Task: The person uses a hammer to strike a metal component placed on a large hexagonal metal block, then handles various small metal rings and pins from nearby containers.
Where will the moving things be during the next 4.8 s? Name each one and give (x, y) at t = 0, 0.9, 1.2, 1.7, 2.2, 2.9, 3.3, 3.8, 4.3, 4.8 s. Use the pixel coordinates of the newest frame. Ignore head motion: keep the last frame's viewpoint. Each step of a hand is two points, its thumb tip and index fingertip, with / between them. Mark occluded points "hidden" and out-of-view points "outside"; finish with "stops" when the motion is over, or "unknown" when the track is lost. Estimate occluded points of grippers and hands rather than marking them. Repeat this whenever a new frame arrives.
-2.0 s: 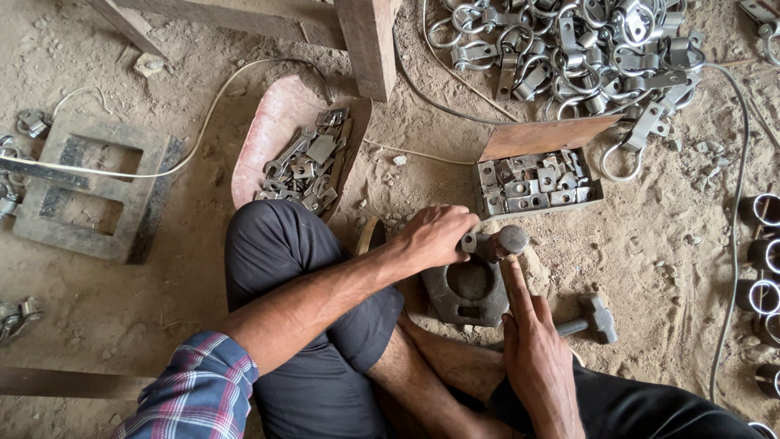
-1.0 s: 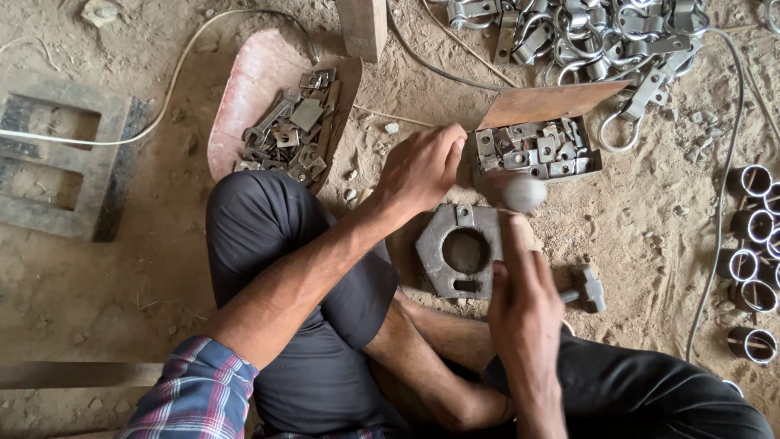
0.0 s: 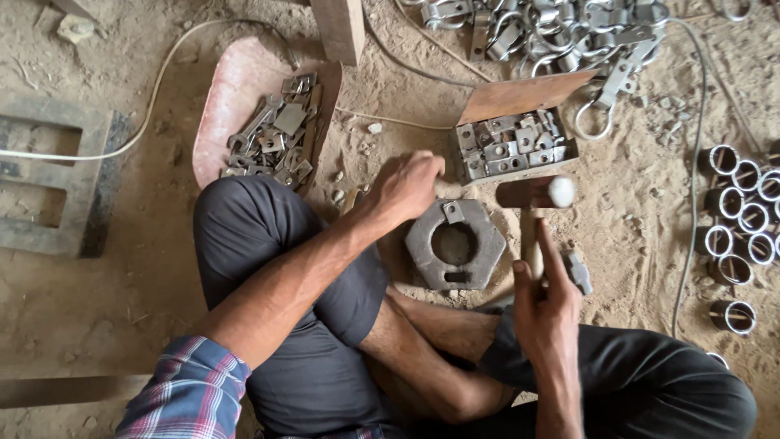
wooden-handled hammer: (531, 228) (492, 227) (487, 223) (477, 227) (467, 227) (500, 219) (471, 222) (488, 223) (498, 224) (501, 227)
small metal plate with hole: (452, 212) (452, 212) (452, 212) (452, 212) (452, 212) (452, 212) (447, 202) (440, 191) (493, 144) hidden
left hand: (424, 177)/(437, 172) (418, 154)/(429, 149) (419, 148)/(433, 148) (419, 148)/(430, 145) (420, 141)/(434, 136) (417, 133)/(432, 131) (432, 162)/(438, 159) (441, 197)/(442, 182) (470, 143)/(474, 132) (510, 99)/(508, 99)
right hand: (518, 263)/(545, 224) (484, 263)/(497, 218) (482, 254)/(488, 215) (474, 262)/(480, 213) (467, 265)/(471, 217) (489, 254)/(507, 211) (468, 258)/(473, 209) (484, 262)/(492, 213) (495, 266)/(504, 214) (498, 270)/(508, 211)

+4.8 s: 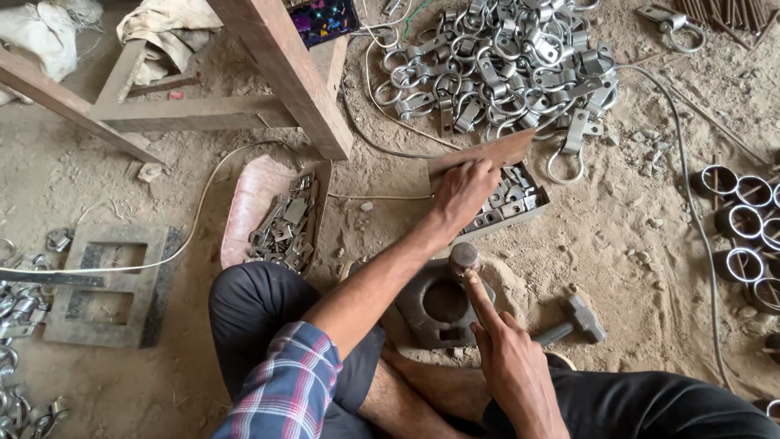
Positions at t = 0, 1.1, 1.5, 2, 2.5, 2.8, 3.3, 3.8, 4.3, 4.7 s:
left hand: (482, 174)/(481, 175) (297, 213)/(278, 175) (302, 233)/(274, 207) (296, 226)/(274, 206) (276, 204)/(264, 193) (294, 217)/(271, 196) (294, 216)/(268, 194) (276, 206)/(268, 194) (281, 190)/(289, 185) (277, 191)/(282, 188)

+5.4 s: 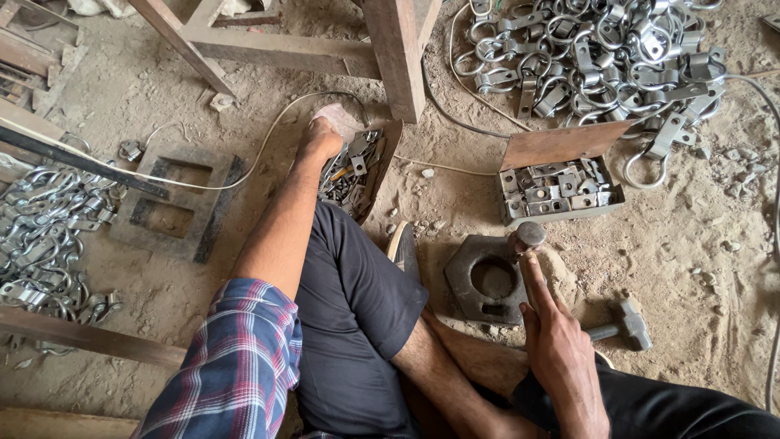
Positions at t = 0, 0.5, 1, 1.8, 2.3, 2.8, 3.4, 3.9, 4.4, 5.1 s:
wooden-handled hammer: (531, 268) (531, 263) (526, 256) (517, 253) hidden hidden (511, 214) (509, 267) (508, 260) (509, 249)
small metal plate with hole: (358, 133) (365, 113) (479, 237) (477, 233) (476, 228) (476, 228) (476, 228) (476, 228) (467, 234) (469, 237)
left hand: (333, 139)/(330, 129) (368, 118)/(368, 111) (478, 231)/(478, 224) (536, 181)/(546, 134) (682, 230)/(696, 181) (625, 197)/(627, 170) (658, 252)/(664, 231) (489, 228)/(492, 224) (468, 240)/(478, 234) (441, 208)/(461, 201)
right hand: (524, 307)/(536, 260) (518, 307)/(533, 248) (519, 303)/(534, 251) (515, 303)/(524, 248) (448, 328)/(453, 284) (426, 336)/(426, 290) (497, 330)/(508, 278) (506, 312)/(519, 254) (508, 303)/(522, 253) (512, 288)/(523, 247)

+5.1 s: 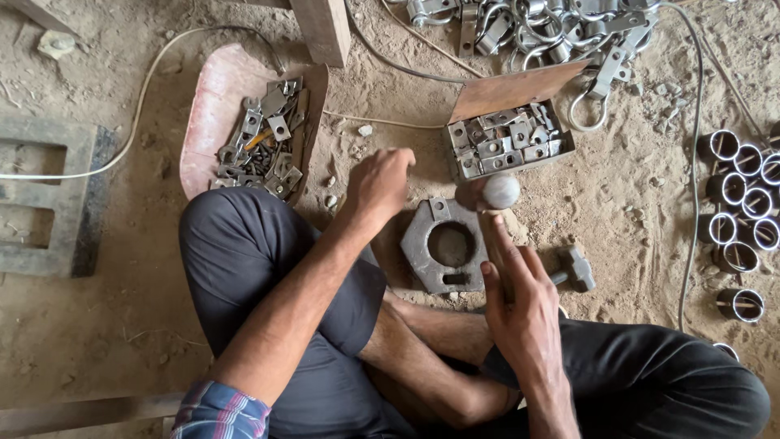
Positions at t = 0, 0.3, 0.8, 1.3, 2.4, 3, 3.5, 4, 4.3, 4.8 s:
wooden-handled hammer: (492, 228) (467, 220) (468, 221) (494, 228) (500, 237) (519, 260) stops
left hand: (391, 167)/(414, 156) (403, 156)/(416, 142) (430, 199)/(439, 195) (437, 202)/(440, 183) (402, 102)/(415, 102) (385, 104)/(400, 102) (338, 67)/(351, 69) (358, 84)/(369, 79) stops
right hand: (490, 265)/(501, 218) (467, 257)/(463, 207) (465, 262)/(469, 202) (485, 268)/(494, 214) (487, 280)/(504, 217) (347, 282)/(317, 268) (377, 254)/(302, 251) (251, 360)/(242, 274) (261, 342)/(255, 241) (260, 366)/(251, 260)

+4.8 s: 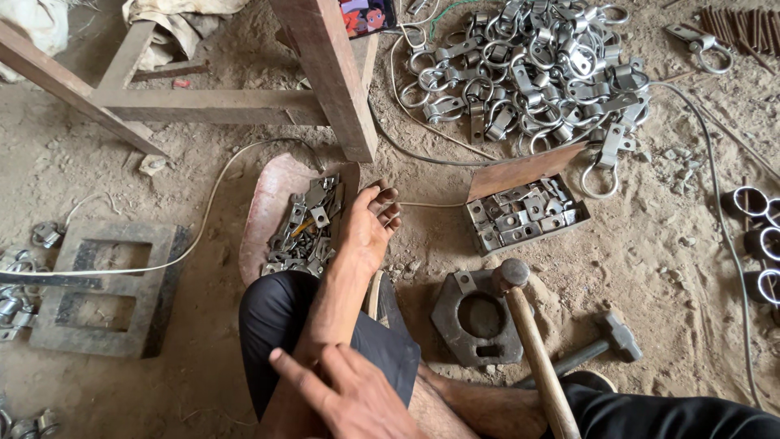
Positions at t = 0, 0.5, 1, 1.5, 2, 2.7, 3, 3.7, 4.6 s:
wooden-handled hammer: (529, 335) (529, 335) (529, 335) (529, 335) (529, 335) (529, 335) (508, 307) (482, 297) (515, 311)
left hand: (377, 190)/(385, 184) (379, 189)/(387, 184) (379, 189)/(388, 183) (408, 188)/(412, 187) (403, 243)/(400, 247) (416, 267)/(425, 242) (439, 292)/(458, 266) (414, 266)/(426, 237) (455, 299)/(456, 277)
right hand: outside/(286, 343) (303, 415)/(288, 348) (296, 434)/(299, 341) (410, 422)/(393, 319) (654, 372)/(622, 305) (531, 333)/(551, 292) (508, 350)/(526, 298) (488, 340)/(492, 292) (508, 351)/(512, 291)

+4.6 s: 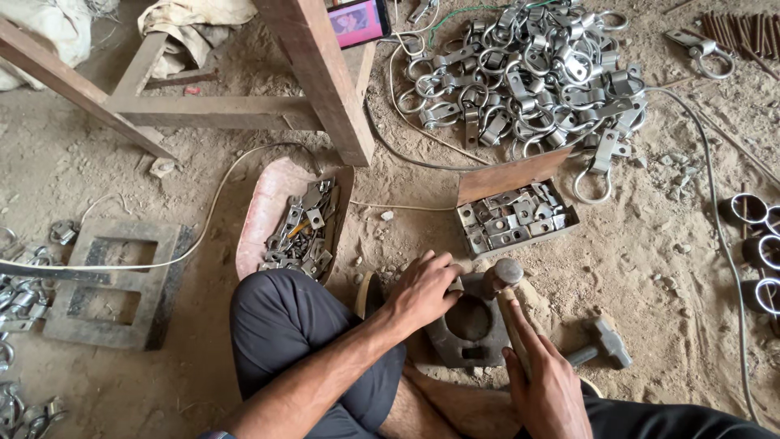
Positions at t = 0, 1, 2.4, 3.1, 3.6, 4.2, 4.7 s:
wooden-handled hammer: (509, 307) (478, 314) (483, 306) (488, 309) (458, 306) (429, 293) (502, 308)
small metal plate with hole: (457, 278) (457, 278) (454, 282) (454, 283) (455, 281) (448, 267) (443, 254)
left hand: (455, 295)/(457, 274) (432, 260)/(453, 248) (454, 285)/(456, 268) (441, 278)/(457, 267) (419, 249)/(432, 240) (428, 268)/(439, 243) (434, 252)/(434, 249)
right hand: (504, 348)/(509, 288) (506, 347)/(512, 298) (515, 349)/(522, 299) (516, 349)/(522, 295) (503, 345)/(513, 298) (480, 339)/(477, 288) (497, 344)/(502, 293)

